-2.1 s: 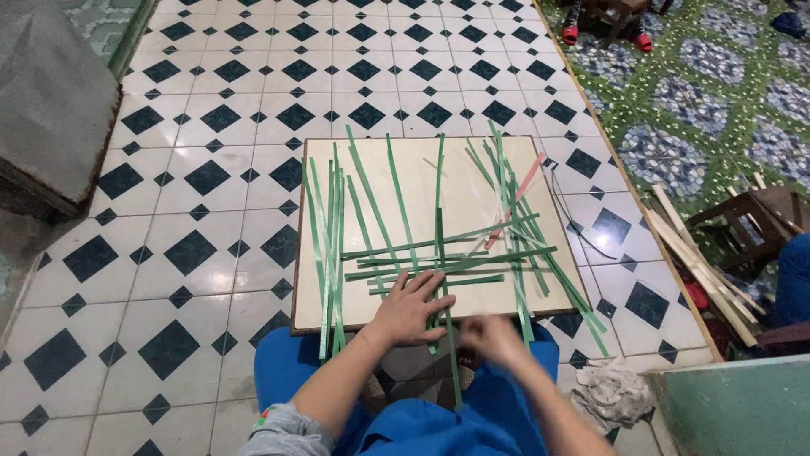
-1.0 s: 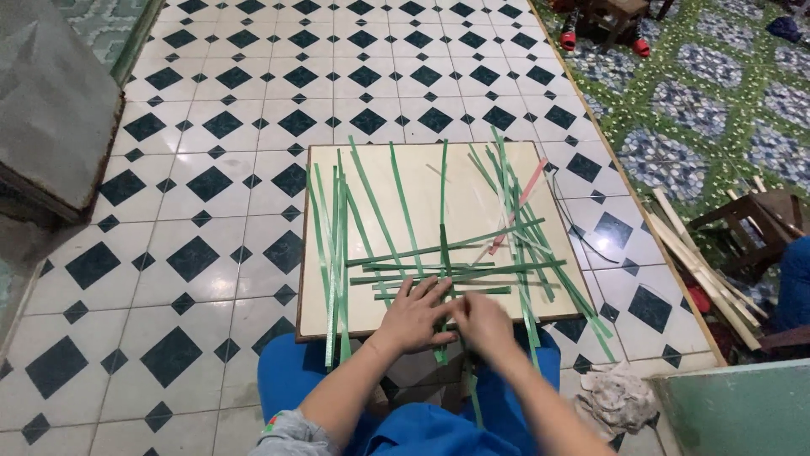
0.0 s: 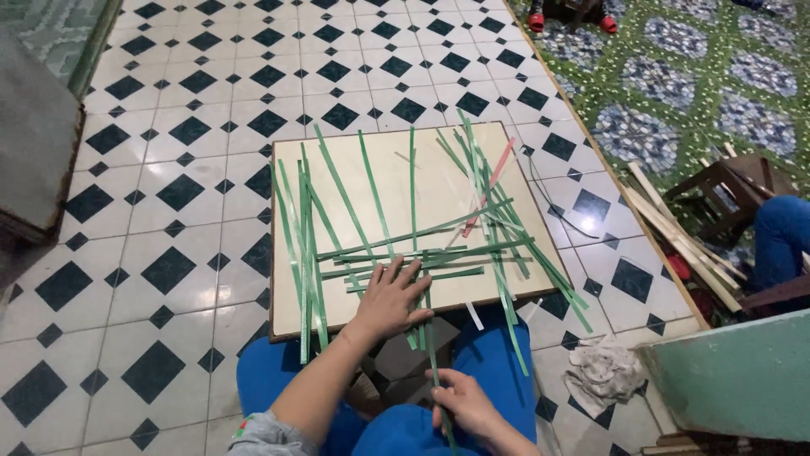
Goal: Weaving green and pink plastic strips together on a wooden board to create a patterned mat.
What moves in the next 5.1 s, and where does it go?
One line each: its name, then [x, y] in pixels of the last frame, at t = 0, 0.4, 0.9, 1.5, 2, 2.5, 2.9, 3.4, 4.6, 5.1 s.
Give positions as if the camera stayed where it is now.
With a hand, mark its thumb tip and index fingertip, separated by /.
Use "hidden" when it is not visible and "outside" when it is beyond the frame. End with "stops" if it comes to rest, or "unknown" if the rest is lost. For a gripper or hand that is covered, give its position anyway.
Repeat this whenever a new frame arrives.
dark green plastic strip: [432, 352] [436, 367] [441, 335] [433, 319] [434, 316] [433, 320] [436, 316] [429, 313] [431, 323] [428, 333]
short green plastic strip: [338, 250] [338, 250] [338, 250] [338, 250] [338, 250] [338, 250] [338, 250] [347, 266] stops
left hand: [432, 313]/[430, 277] [431, 308]/[432, 282] [435, 318]/[438, 277] [439, 321]/[435, 286] [436, 316]/[436, 280] [441, 319]/[435, 277] [438, 313]/[432, 279] [330, 236]/[325, 221] [353, 296]/[359, 248] [351, 312]/[347, 290]
right hand: [431, 386]/[424, 373] [429, 367]/[436, 385] [438, 355]/[449, 368] [424, 232]/[425, 228] [414, 216]/[424, 206] [427, 220]/[424, 219] [418, 222]/[419, 210] [403, 253]/[396, 249] [443, 270]/[426, 244] [424, 304]/[425, 289]

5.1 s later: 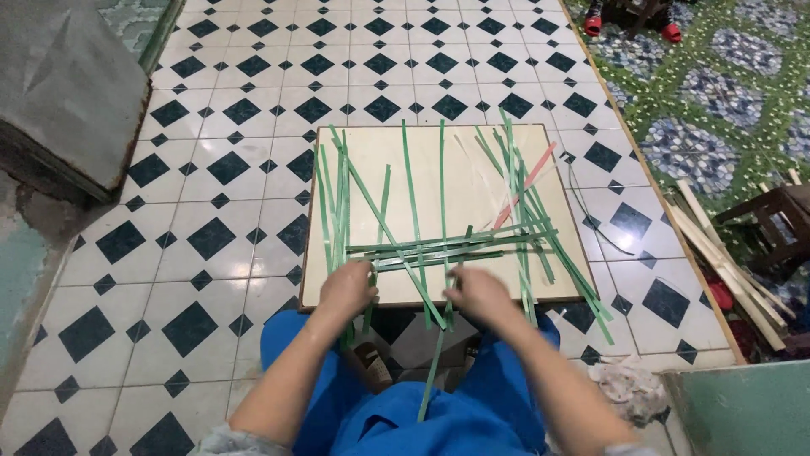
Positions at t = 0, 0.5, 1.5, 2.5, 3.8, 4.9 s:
dark green plastic strip: [444, 322] [437, 317] [437, 320] [463, 315] [462, 269] [478, 280]
short green plastic strip: [378, 248] [377, 250] [392, 246] [393, 244] [393, 247] [394, 254]
left hand: [373, 293]/[372, 271] [378, 292]/[378, 273] [402, 294]/[402, 269] [448, 306]/[451, 292] [396, 290]/[401, 234] [395, 268]/[387, 247]
right hand: [443, 294]/[446, 280] [438, 292]/[454, 285] [439, 296]/[449, 274] [463, 344]/[452, 341] [446, 283]/[450, 278] [431, 280]/[434, 265]

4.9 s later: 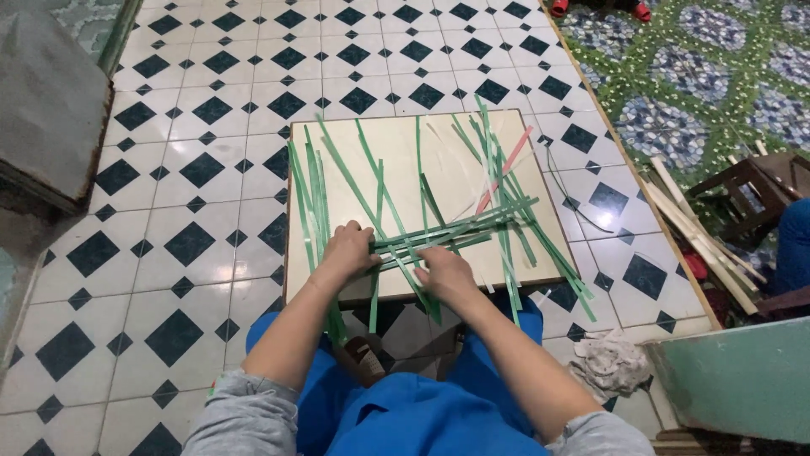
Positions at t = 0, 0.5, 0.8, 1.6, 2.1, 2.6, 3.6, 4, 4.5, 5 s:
dark green plastic strip: [462, 263] [462, 263] [462, 263] [462, 263] [462, 263] [462, 274] [454, 283] stops
left hand: [379, 259]/[370, 239] [370, 278]/[376, 250] [374, 275]/[380, 246] [374, 263]/[378, 242] [375, 264]/[376, 242] [363, 274]/[353, 267] [399, 288]/[383, 278] [372, 269]/[379, 235] [388, 279]/[381, 234] [380, 273]/[381, 235]
right hand: [416, 269]/[418, 254] [413, 290]/[411, 280] [410, 284]/[404, 267] [405, 282]/[405, 264] [410, 279]/[402, 265] [437, 266]/[431, 245] [431, 260]/[420, 237] [402, 287]/[407, 278] [405, 294]/[407, 274] [432, 269]/[429, 254]

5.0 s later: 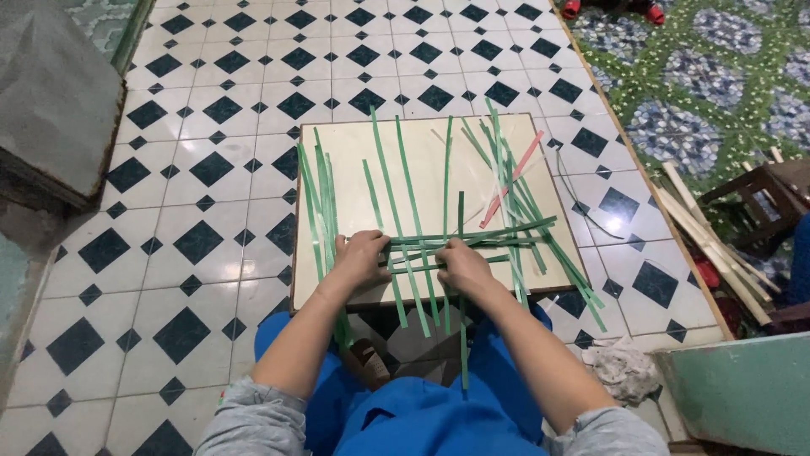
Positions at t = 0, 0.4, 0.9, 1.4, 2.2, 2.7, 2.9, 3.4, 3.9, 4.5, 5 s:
dark green plastic strip: [462, 290] [460, 291] [466, 274] [444, 263] [451, 255] [451, 252] [454, 252] [463, 265] [462, 263] [485, 245] [485, 245]
left hand: [388, 278]/[389, 240] [388, 274]/[391, 234] [418, 268]/[423, 236] [421, 269]/[417, 241] [421, 270]/[417, 241] [429, 275]/[431, 241] [453, 294]/[457, 262] [452, 298]/[456, 261] [432, 282]/[417, 234] [438, 276]/[424, 228] [442, 274]/[426, 234]
right hand: [439, 275]/[437, 260] [455, 285]/[467, 268] [465, 305]/[470, 285] [446, 295]/[445, 272] [456, 288]/[457, 267] [457, 287]/[459, 264] [461, 285]/[464, 259] [473, 288]/[477, 267] [453, 256]/[452, 239] [458, 287]/[466, 266] [445, 297]/[448, 277]

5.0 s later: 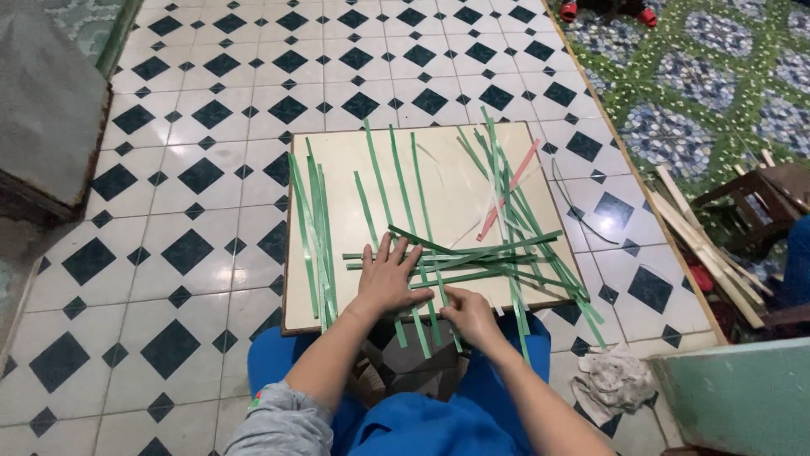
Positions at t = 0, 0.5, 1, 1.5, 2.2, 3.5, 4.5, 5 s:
left hand: [437, 292]/[420, 249] [435, 291]/[419, 247] [436, 290]/[428, 252] [426, 281]/[417, 247] [197, 389]/[211, 398] [200, 363]/[199, 368] [197, 366]/[199, 374] [363, 281]/[364, 271]
right hand: [441, 314]/[444, 293] [447, 306]/[449, 285] [446, 309]/[438, 285] [448, 302]/[445, 280] [550, 271]/[553, 257] [547, 249]/[551, 241] [556, 242]/[564, 236] [586, 241]/[583, 237]

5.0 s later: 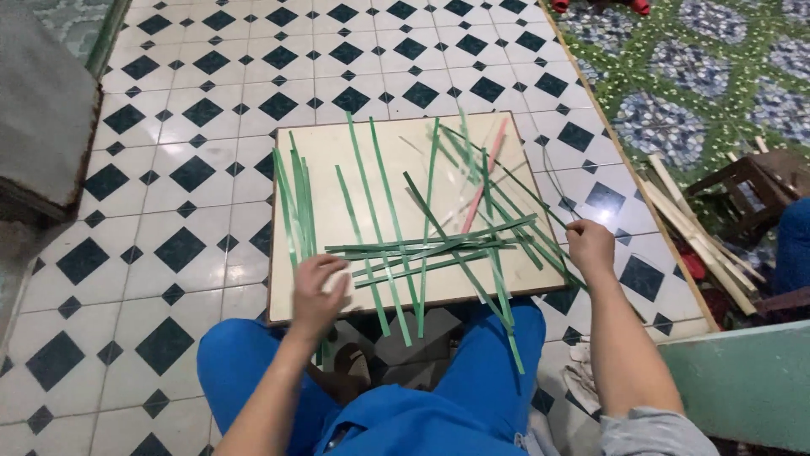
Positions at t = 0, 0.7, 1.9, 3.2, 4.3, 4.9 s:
dark green plastic strip: [464, 266] [464, 266] [444, 263] [419, 260] [423, 267] [422, 259]
long green plastic strip: [528, 191] [560, 174] [367, 235] [365, 206] stops
left hand: [348, 274]/[348, 264] [386, 279]/[386, 270] [422, 295]/[411, 257] [429, 305]/[422, 265] [429, 306]/[422, 267] [429, 305]/[427, 269]
right hand: [572, 230]/[569, 226] [592, 231]/[587, 223] [448, 278]/[457, 270] [431, 240]/[437, 232] [421, 226]/[430, 229] [434, 220]/[444, 214]

